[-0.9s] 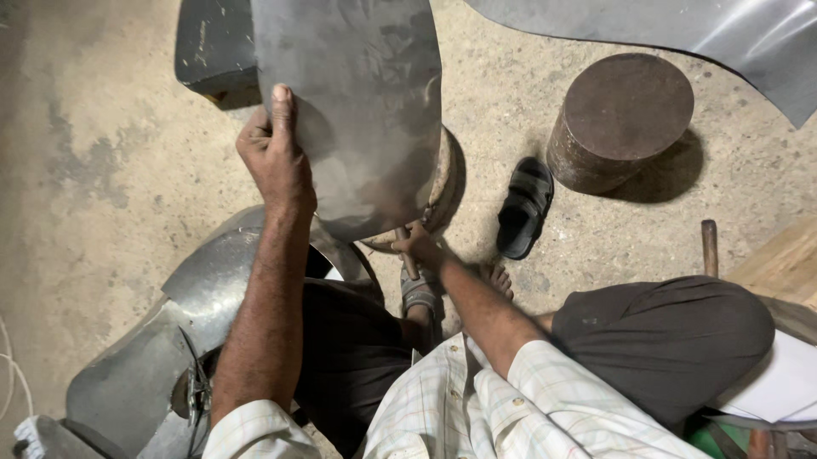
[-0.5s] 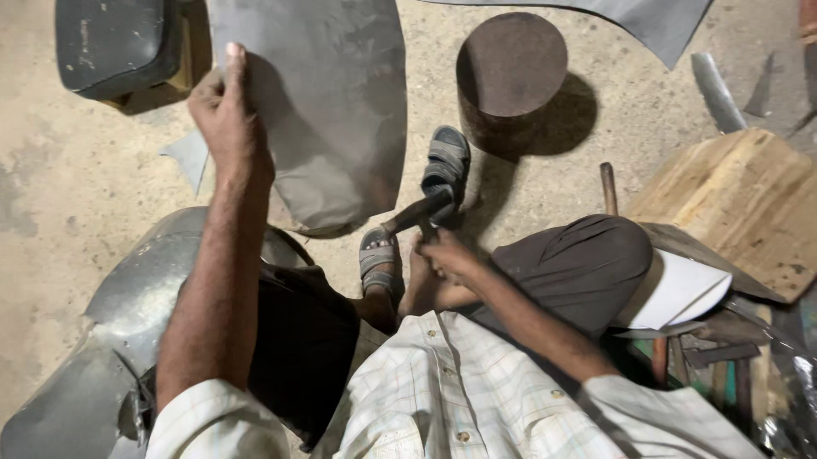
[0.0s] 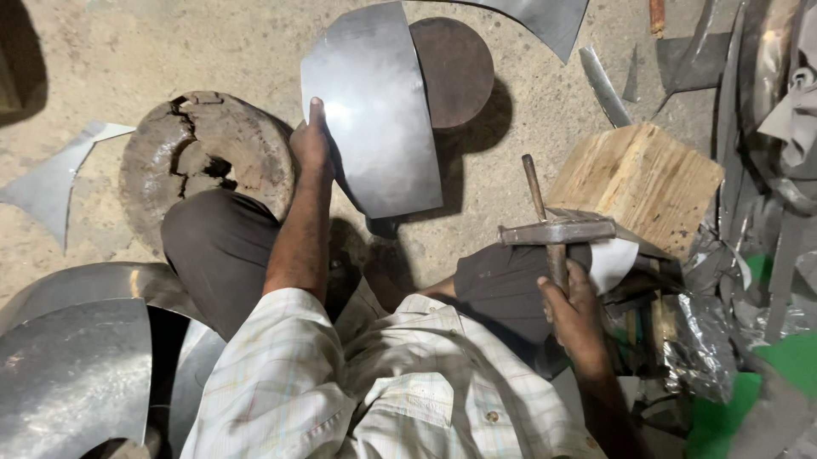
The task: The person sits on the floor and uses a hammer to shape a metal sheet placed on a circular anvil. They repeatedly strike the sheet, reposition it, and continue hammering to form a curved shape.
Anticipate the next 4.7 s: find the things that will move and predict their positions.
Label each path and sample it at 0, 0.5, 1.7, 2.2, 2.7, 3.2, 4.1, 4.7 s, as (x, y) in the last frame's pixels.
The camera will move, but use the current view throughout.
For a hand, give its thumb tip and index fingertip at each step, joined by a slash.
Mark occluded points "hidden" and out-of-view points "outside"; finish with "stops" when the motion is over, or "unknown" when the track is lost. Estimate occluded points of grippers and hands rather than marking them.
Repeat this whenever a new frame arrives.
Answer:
curved silver metal sheet: (373, 112) (391, 116) (387, 119) (406, 135) (402, 118) (411, 106) (389, 110) (385, 121)
steel hammer with wooden handle: (557, 242) (527, 116) (464, 50) (637, 51) (696, 28) (474, 48) (637, 81) (622, 49)
left hand: (317, 100)/(326, 117) (337, 104)/(349, 145) (327, 119)/(351, 151) (344, 145)/(375, 171) (334, 120)/(368, 146) (327, 105)/(356, 135) (338, 106)/(352, 139) (332, 121)/(347, 153)
right hand: (538, 281)/(550, 256) (525, 152)/(510, 160) (469, 74)/(470, 98) (635, 105)/(578, 49) (732, 17)/(674, 24) (468, 73)/(472, 87) (650, 109)/(584, 66) (620, 77)/(575, 66)

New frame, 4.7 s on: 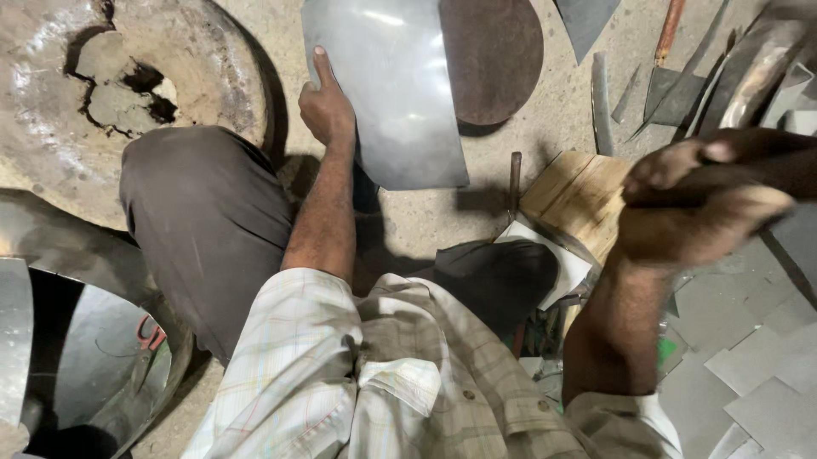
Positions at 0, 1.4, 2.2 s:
curved silver metal sheet: (386, 74) (389, 60) (400, 52)
steel hammer with wooden handle: (760, 172) (748, 112) hidden
left hand: (319, 53)/(328, 98) (305, 12)/(322, 54) outside/(311, 25)
right hand: (748, 203)/(690, 155) (696, 168)/(669, 150) (808, 225)/(780, 180)

